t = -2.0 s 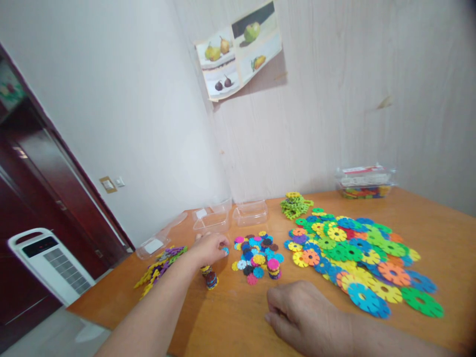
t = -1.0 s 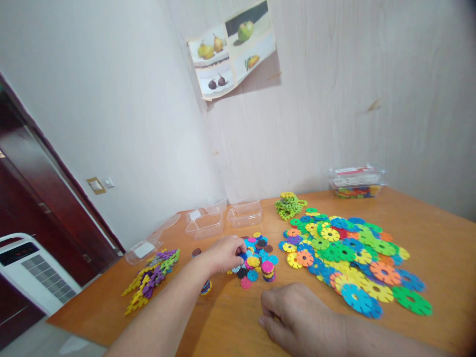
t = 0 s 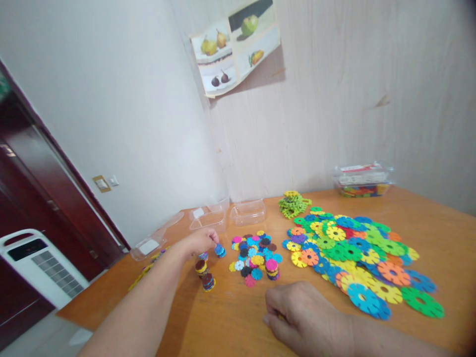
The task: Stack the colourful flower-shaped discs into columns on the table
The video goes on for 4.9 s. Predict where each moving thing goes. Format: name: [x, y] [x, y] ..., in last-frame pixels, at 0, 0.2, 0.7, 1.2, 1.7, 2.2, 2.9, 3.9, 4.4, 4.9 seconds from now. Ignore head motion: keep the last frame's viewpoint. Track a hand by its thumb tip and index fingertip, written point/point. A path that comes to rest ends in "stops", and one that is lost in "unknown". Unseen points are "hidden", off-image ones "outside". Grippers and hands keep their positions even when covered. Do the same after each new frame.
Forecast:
yellow flower disc: [257, 260] [257, 260] [257, 260] [257, 260] [258, 259] [244, 244] hidden hidden hidden hidden
left hand: [217, 249]/[216, 245] [217, 250]/[216, 247] [223, 258]/[221, 250] [223, 256]/[224, 252] [253, 265]/[255, 258] [243, 252]/[245, 244] [223, 253]/[226, 244] [233, 243]/[236, 242] [246, 260]/[246, 256] [246, 259]/[246, 256]

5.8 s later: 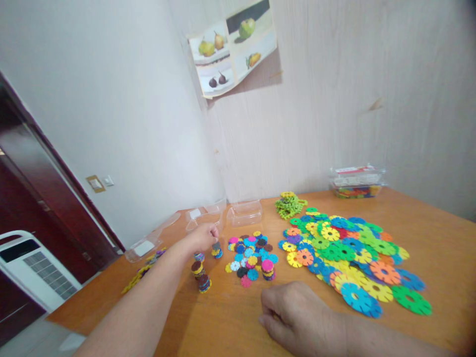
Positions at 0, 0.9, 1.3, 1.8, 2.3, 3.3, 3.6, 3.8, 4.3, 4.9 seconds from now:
left hand: [215, 242]/[216, 240] [215, 259]/[218, 251] [215, 257]/[221, 255] [216, 257]/[220, 256] [216, 258]/[220, 256] [216, 258]/[219, 255] [221, 254]/[223, 246] [215, 234]/[214, 228] [180, 266]/[176, 284] [186, 263]/[183, 278]
right hand: [268, 320]/[278, 326] [268, 319]/[278, 327] [268, 319]/[278, 327] [268, 319]/[276, 328] [269, 321]/[273, 326] [266, 322]/[271, 325] [269, 321]/[273, 326] [270, 320]/[278, 327] [268, 315]/[280, 326] [251, 282]/[254, 285]

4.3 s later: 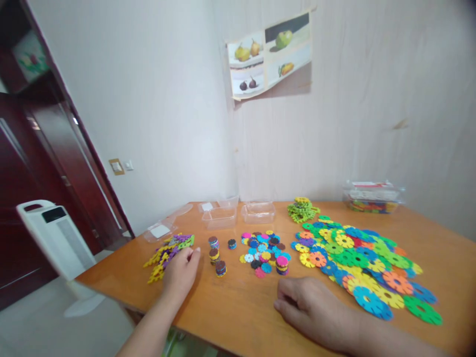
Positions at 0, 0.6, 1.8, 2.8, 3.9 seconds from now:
dark blue flower disc: hidden hidden [255, 240] [230, 243] [230, 243]
left hand: [198, 249]/[193, 265] [202, 248]/[198, 261] [205, 250]/[201, 263] stops
right hand: [281, 303]/[292, 314] [270, 270]/[271, 274] [258, 249]/[252, 244] [239, 241]/[238, 238] [236, 242]/[236, 238]

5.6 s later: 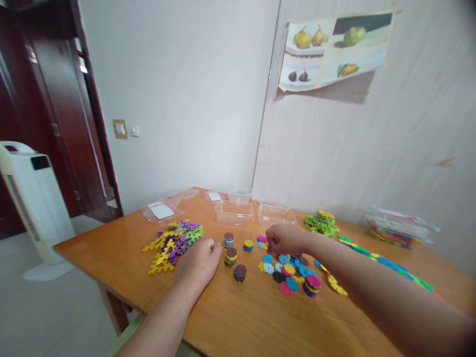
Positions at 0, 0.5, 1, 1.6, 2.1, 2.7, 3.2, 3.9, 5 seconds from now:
brown flower disc: [270, 243] [250, 241] [248, 243] [249, 242] [249, 242] hidden hidden hidden hidden
pale blue flower disc: [269, 268] [269, 268] [269, 268] [269, 268] [266, 265] [248, 240] [249, 241] [249, 241] hidden
blue flower disc: [268, 259] [268, 259] [268, 259] [268, 259] [268, 259] [268, 259] [268, 259] [262, 244] [248, 241]
right hand: [273, 251]/[272, 247] [256, 240]/[256, 244] [249, 255]/[251, 246] [256, 253]/[260, 246] [272, 274]/[271, 266] [253, 245]/[252, 237] [275, 265]/[273, 259] [270, 249]/[268, 243] [272, 274]/[268, 265]

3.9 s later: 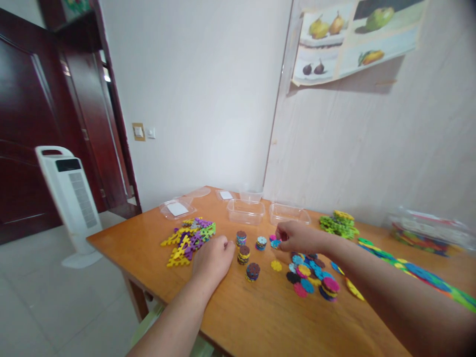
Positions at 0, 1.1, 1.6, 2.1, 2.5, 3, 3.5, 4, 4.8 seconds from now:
blue flower disc: [275, 243] [260, 240] [260, 240] hidden hidden hidden hidden hidden hidden
yellow flower disc: [276, 265] [275, 264] [266, 240] [261, 239] stops
right hand: [283, 249]/[281, 243] [285, 274]/[282, 264] [270, 241]/[270, 241] [263, 237]/[267, 239] [256, 245]/[264, 242] [297, 240]/[296, 239] [305, 252]/[298, 247] [282, 263]/[280, 251] [300, 250]/[296, 247]

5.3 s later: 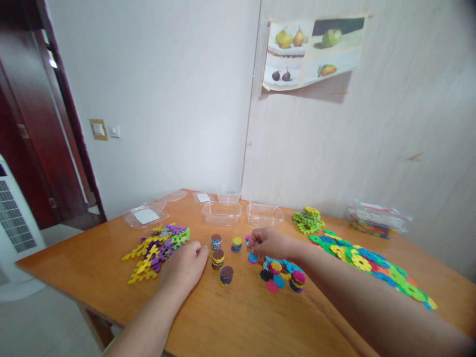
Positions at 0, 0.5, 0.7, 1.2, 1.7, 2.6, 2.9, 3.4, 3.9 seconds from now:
pale blue flower disc: hidden hidden [267, 257] [259, 246] [252, 259] [252, 259] hidden hidden hidden
yellow flower disc: [276, 266] [276, 266] [276, 266] [276, 266] [276, 266] [256, 255] [253, 258] stops
pink flower disc: hidden hidden hidden hidden hidden [273, 266] [273, 266] [272, 263] [272, 255]
right hand: [257, 254]/[252, 252] [267, 260]/[271, 253] [268, 262]/[273, 255] [262, 252]/[264, 252] [268, 258]/[268, 255] [259, 253]/[263, 256] [264, 255]/[266, 256] [278, 268]/[278, 264] [278, 254]/[279, 255]

